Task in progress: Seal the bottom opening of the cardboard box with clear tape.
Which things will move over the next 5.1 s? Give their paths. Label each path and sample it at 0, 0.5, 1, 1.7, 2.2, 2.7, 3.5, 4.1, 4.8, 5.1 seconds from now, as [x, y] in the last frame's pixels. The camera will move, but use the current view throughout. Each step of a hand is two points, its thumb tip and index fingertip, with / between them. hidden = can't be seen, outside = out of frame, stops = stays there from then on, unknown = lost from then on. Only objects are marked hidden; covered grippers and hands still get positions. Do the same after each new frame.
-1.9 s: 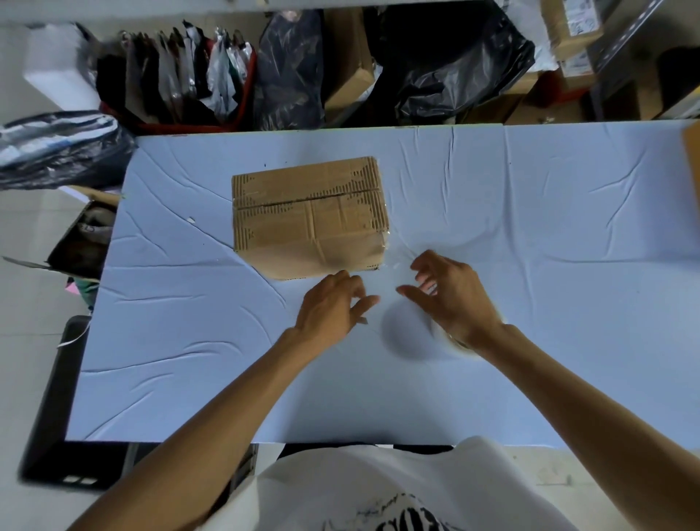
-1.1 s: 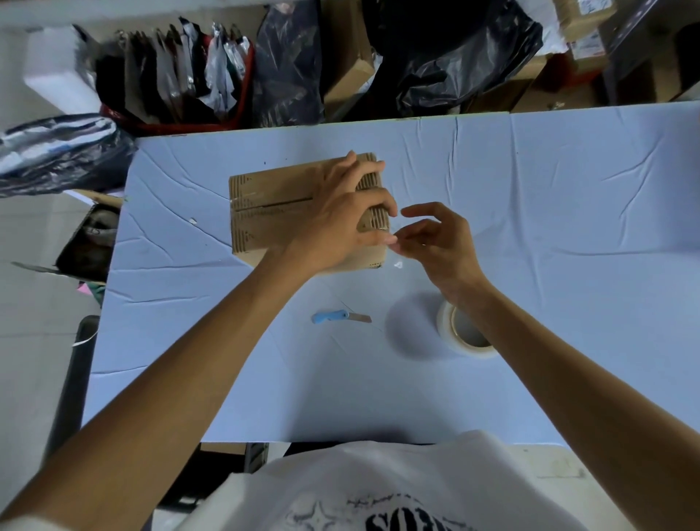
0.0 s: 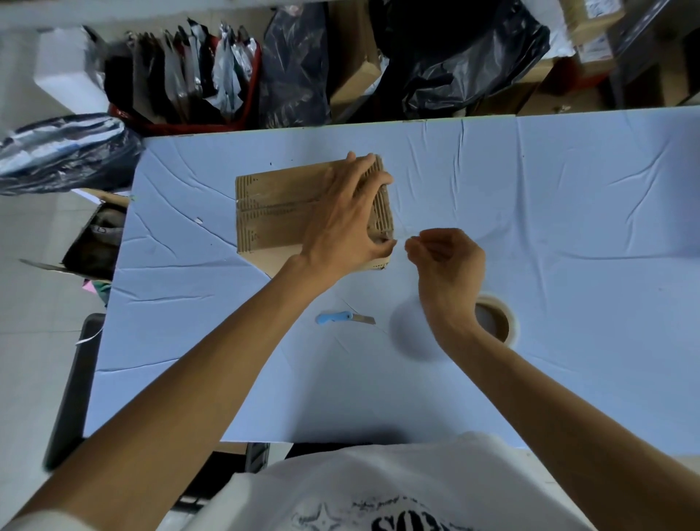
brown cardboard box: [314, 217] [313, 216] [326, 219] [344, 195] [326, 232] [326, 242] [327, 249] stops
roll of clear tape: [485, 323] [485, 323] [485, 323] [485, 323] [485, 323] [485, 323] [483, 275] [462, 239] [467, 230] [464, 228]
left hand: [396, 240]/[385, 181] [378, 234]/[380, 161] [371, 185]/[331, 131] [302, 247]/[357, 148] [354, 258]/[334, 176] [372, 273]/[354, 176] [417, 179]/[429, 141] [427, 185]/[441, 189] [396, 169]/[400, 182] [396, 164]/[402, 176]
right hand: [412, 240]/[417, 234] [373, 220]/[379, 230] [379, 206]/[394, 190] [402, 246]/[390, 186] [399, 247]/[396, 203] [411, 259]/[409, 237] [492, 312]/[489, 309] [481, 276]/[473, 271] [500, 264]/[481, 263] [485, 267]/[477, 264]

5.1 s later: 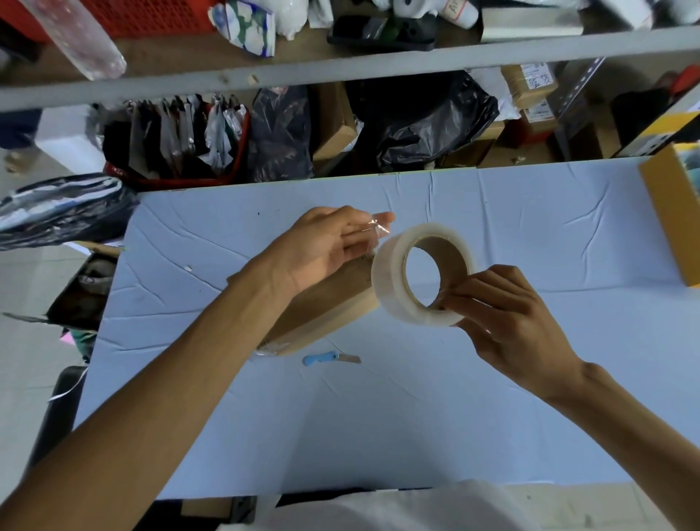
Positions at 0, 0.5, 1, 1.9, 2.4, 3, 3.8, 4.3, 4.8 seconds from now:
roll of clear tape: [422, 275] [417, 271] [409, 271] [437, 294] [452, 330] [441, 327] stops
left hand: [370, 218]/[375, 228] [369, 229]/[368, 210] [373, 224]/[368, 229] [349, 215]/[349, 202] [347, 202]/[334, 177] [350, 208]/[344, 188] [352, 198]/[351, 189] [373, 216]/[371, 212] [373, 220]/[374, 205]
right hand: [453, 305]/[445, 302] [445, 308]/[438, 299] [439, 311]/[432, 299] [438, 296]/[457, 301] [425, 299]/[471, 314] [419, 294]/[458, 315] [419, 302]/[457, 312] [420, 305]/[462, 307] [422, 305]/[465, 307]

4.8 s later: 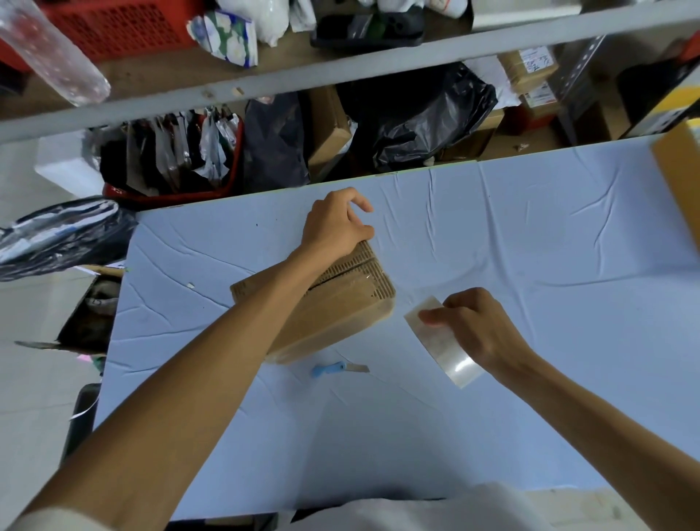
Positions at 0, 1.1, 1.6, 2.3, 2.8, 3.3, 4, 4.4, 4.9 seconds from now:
brown cardboard box: [315, 298] [309, 283] [309, 286] [308, 283] stops
roll of clear tape: [446, 342] [433, 322] [441, 340] [444, 367] [463, 381] [463, 379] [457, 369] [467, 379] [467, 378]
small blue-handled knife: [339, 368] [339, 368] [339, 368] [339, 368] [339, 368] [347, 351] [365, 315] [381, 291] [383, 298]
left hand: [370, 228]/[370, 213] [379, 274]/[380, 251] [381, 270]/[388, 254] [378, 265]/[383, 251] [375, 266]/[389, 245] [360, 364]/[357, 349] [376, 309]/[368, 321] [385, 283]/[375, 294] [390, 291]/[378, 301]
right hand: [426, 315]/[471, 317] [409, 282]/[427, 291] [414, 307]/[414, 292] [426, 340]/[418, 318] [422, 333]/[428, 336] [426, 337]/[430, 333] [418, 326]/[423, 325] [428, 339]/[427, 337] [429, 315]/[427, 330]

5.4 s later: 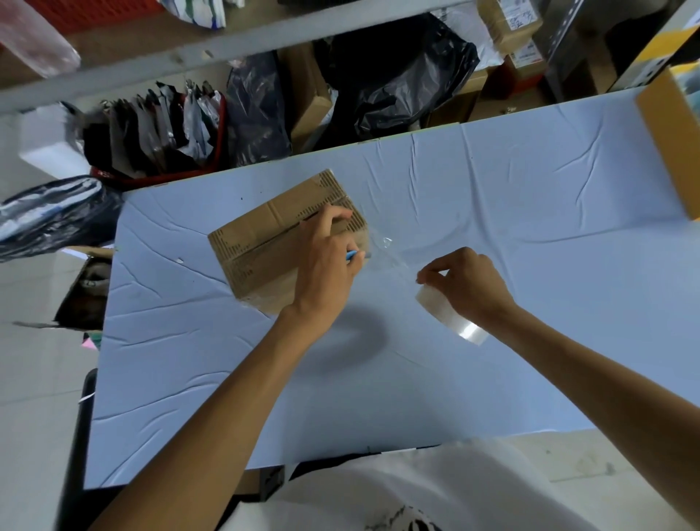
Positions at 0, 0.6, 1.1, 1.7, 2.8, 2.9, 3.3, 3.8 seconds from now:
roll of clear tape: [453, 313] [480, 322] [468, 309] [458, 317] stops
small blue-handled knife: [353, 255] [342, 247] [342, 254] [349, 321] [339, 327] stops
left hand: [357, 252]/[350, 262] [347, 245]/[339, 253] [344, 248]/[338, 258] [359, 321]/[342, 314] [356, 236]/[346, 213] [355, 235]/[346, 215] [355, 238]/[330, 167] [325, 259]/[281, 189]
right hand: [424, 271]/[416, 278] [455, 288]/[450, 297] [425, 310]/[428, 260] [388, 275]/[397, 248] [377, 232]/[363, 216] [379, 230]/[361, 218] [395, 225]/[398, 211] [350, 222]/[354, 232]

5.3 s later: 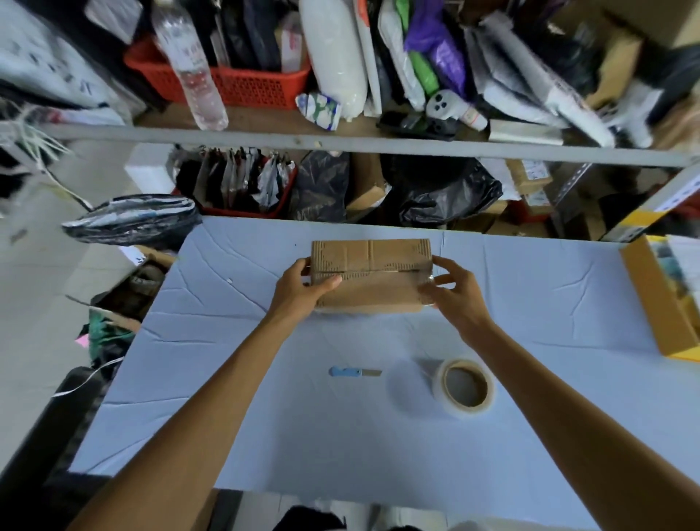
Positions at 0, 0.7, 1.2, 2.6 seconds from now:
left hand: [339, 275]/[318, 261] [327, 273]/[312, 279] [322, 296]/[317, 265] [338, 306]/[318, 287]
right hand: [422, 286]/[428, 255] [427, 264]/[424, 268] [419, 292]/[433, 264] [398, 314]/[418, 285]

